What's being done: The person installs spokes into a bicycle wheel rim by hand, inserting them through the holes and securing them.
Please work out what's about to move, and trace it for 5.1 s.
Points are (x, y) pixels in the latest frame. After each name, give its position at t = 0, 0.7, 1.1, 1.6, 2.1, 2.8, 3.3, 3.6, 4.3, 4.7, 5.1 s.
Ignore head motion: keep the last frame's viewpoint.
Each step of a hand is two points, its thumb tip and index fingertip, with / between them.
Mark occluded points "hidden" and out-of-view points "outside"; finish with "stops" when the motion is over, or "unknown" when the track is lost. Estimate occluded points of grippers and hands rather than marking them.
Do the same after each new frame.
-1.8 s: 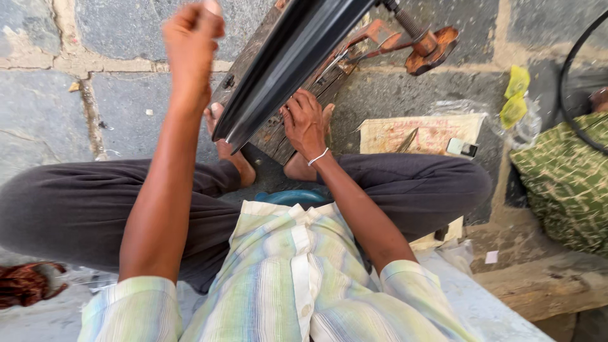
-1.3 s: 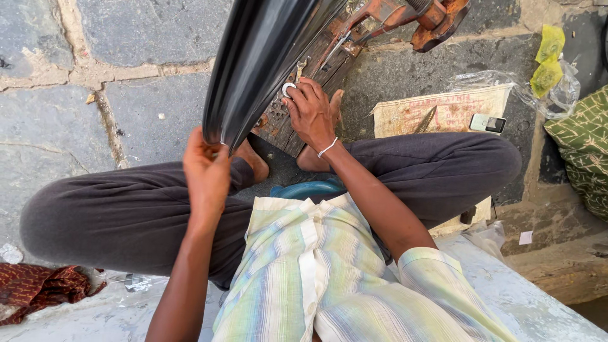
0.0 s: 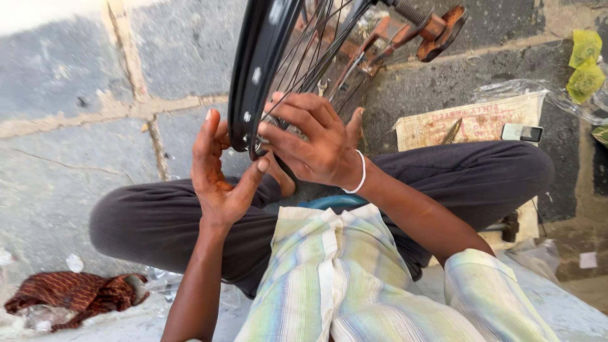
black spoked bicycle wheel: (285, 62) outside outside outside outside outside outside outside outside outside (282, 43)
round metal spoke key: (268, 121) (272, 56) (276, 23) (261, 61) (288, 34) (259, 69) (279, 48) (281, 30) (267, 43) (286, 10) (330, 64)
left hand: (266, 161)/(210, 111) (270, 91)/(230, 33) (268, 84)/(230, 36) (279, 86)/(253, 52) (284, 82)/(244, 31) (271, 95)/(243, 59) (279, 87)/(239, 31) (271, 82)/(235, 30) (271, 79)/(236, 26) (282, 60)/outside (201, 99)/(198, 47)
right hand: (267, 143)/(264, 121) (253, 45)/(272, 21) (283, 42)/outside (281, 65)/(262, 20) (290, 35)/(297, 4) (275, 71)/(248, 24) (274, 43)/(285, 9) (274, 71)/outside (247, 31)/outside (281, 32)/outside (328, 93)/(327, 88)

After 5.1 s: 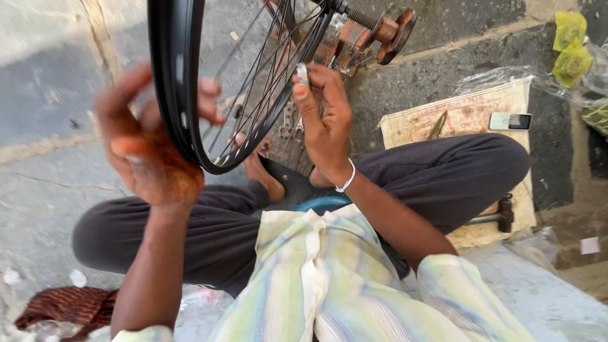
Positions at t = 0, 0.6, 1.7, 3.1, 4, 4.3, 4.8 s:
black spoked bicycle wheel: (237, 66) (222, 93) (234, 104) (192, 82) (230, 94) (217, 85) (241, 36)
round metal spoke key: (302, 76) hidden hidden hidden hidden (303, 113) (212, 114)
left hand: (156, 127)/(155, 75) (188, 140)/(196, 144) (241, 149)/(232, 131) (190, 104)/(160, 84) (240, 139)/(229, 129) (194, 163)/(175, 145) (224, 148)/(165, 102)
right hand: (301, 105)/(302, 99) (283, 104)/(306, 123) (284, 102)/(305, 122) (286, 102)/(307, 122) (284, 106)/(308, 125) (287, 108)/(309, 118) (210, 123)/(197, 96)

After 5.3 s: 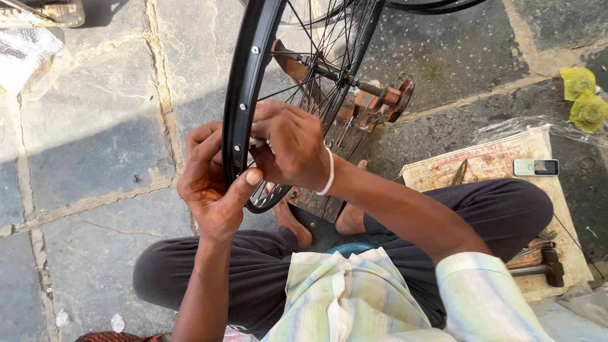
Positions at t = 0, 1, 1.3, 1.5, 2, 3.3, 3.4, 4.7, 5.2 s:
black spoked bicycle wheel: (295, 81) (289, 82) (290, 94) (269, 132) (280, 145) (276, 150) (276, 149) (268, 147) (278, 141)
round metal spoke key: (257, 143) (247, 144) (252, 126) (287, 86) hidden hidden hidden hidden hidden
left hand: (256, 173)/(231, 136) (250, 166)/(228, 137) (256, 158)/(236, 121) (255, 145)/(212, 96) (196, 182)/(225, 176) (279, 194)/(273, 185) (280, 194)/(273, 186) (265, 195)/(252, 187) (281, 189)/(276, 181)
right hand: (240, 141)/(248, 126) (235, 143)/(246, 125) (242, 150)/(249, 125) (283, 117)/(289, 103) (327, 170)/(343, 180) (312, 156)/(333, 176) stops

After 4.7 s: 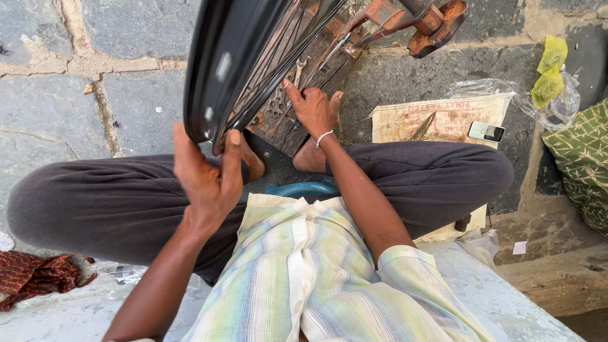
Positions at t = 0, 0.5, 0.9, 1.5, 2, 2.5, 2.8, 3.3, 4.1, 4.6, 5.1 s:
black spoked bicycle wheel: (252, 62) (257, 54) (266, 44) outside outside outside outside outside outside outside outside
round metal spoke key: hidden hidden (271, 121) (269, 49) (274, 27) outside outside outside (256, 58) (282, 50) (315, 17)
left hand: (238, 131)/(220, 116) (253, 123)/(245, 109) (236, 148)/(215, 123) (267, 110)/(214, 27) (288, 99)/(256, 7) (293, 73)/outside (299, 68)/outside (272, 46)/outside (256, 130)/(210, 62) (281, 122)/(245, 40) (304, 109)/outside
right hand: (285, 82)/(306, 111) (286, 82)/(306, 111) (273, 134)/(281, 115) (250, 81)/(252, 11) (265, 56)/outside (306, 24)/outside outside outside (241, 82)/(245, 34) (269, 76)/(294, 32) (307, 31)/outside

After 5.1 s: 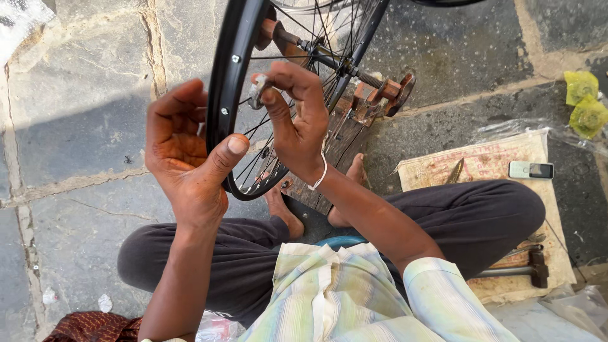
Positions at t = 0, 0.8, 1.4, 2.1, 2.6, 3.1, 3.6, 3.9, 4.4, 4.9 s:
black spoked bicycle wheel: (290, 66) (285, 113) (287, 120) (286, 121) (282, 108) (286, 65) (287, 61) (287, 54) (290, 59) (296, 54)
round metal spoke key: (258, 91) hidden hidden hidden (289, 164) (257, 121) (250, 102) (254, 95) (246, 87) (252, 83)
left hand: (246, 138)/(199, 89) (194, 153)/(211, 150) (268, 186)/(263, 179) (275, 179)/(274, 181) (264, 194)/(230, 165) (256, 144)/(231, 109) (252, 129)/(240, 95) (250, 120)/(235, 93) (245, 123)/(235, 87) (250, 104)/(233, 86)
right hand: (255, 99)/(264, 70) (320, 148)/(337, 158) (311, 140)/(329, 161) (311, 141)/(328, 164) (292, 178)/(298, 162) (255, 134)/(239, 98) (247, 111)/(248, 81) (248, 103)/(254, 80) (244, 119)/(244, 94) (256, 91)/(242, 57)

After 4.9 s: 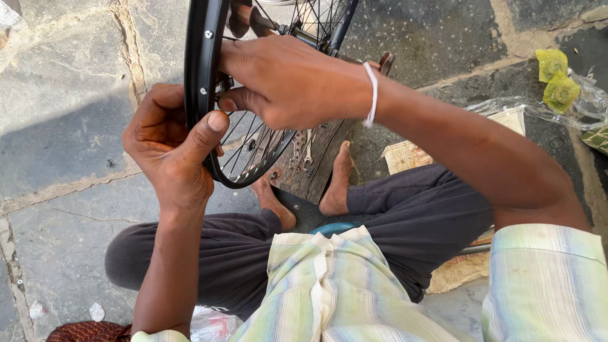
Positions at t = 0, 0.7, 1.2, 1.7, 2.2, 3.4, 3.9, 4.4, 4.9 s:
black spoked bicycle wheel: (266, 62) (276, 65) (265, 97) (299, 86) (340, 56) (325, 62) (307, 77) (269, 103) (276, 102)
round metal spoke key: (223, 92) (236, 82) (344, 145) (353, 163) (339, 160) (306, 140) (304, 140) (297, 142) (299, 146)
left hand: (221, 114)/(203, 95) (234, 106)/(215, 61) (181, 162)/(210, 160) (273, 128)/(271, 121) (292, 134)/(286, 137) (289, 132)/(287, 132) (264, 101)/(267, 106) (236, 175)/(229, 163) (264, 175)/(258, 171)
right hand: (228, 99)/(211, 66) (232, 88)/(239, 63) (351, 143)/(349, 143) (353, 162)/(350, 166) (336, 164)/(338, 161) (305, 148)/(306, 139) (304, 149)/(305, 139) (297, 152)/(298, 143) (299, 154)/(300, 145)

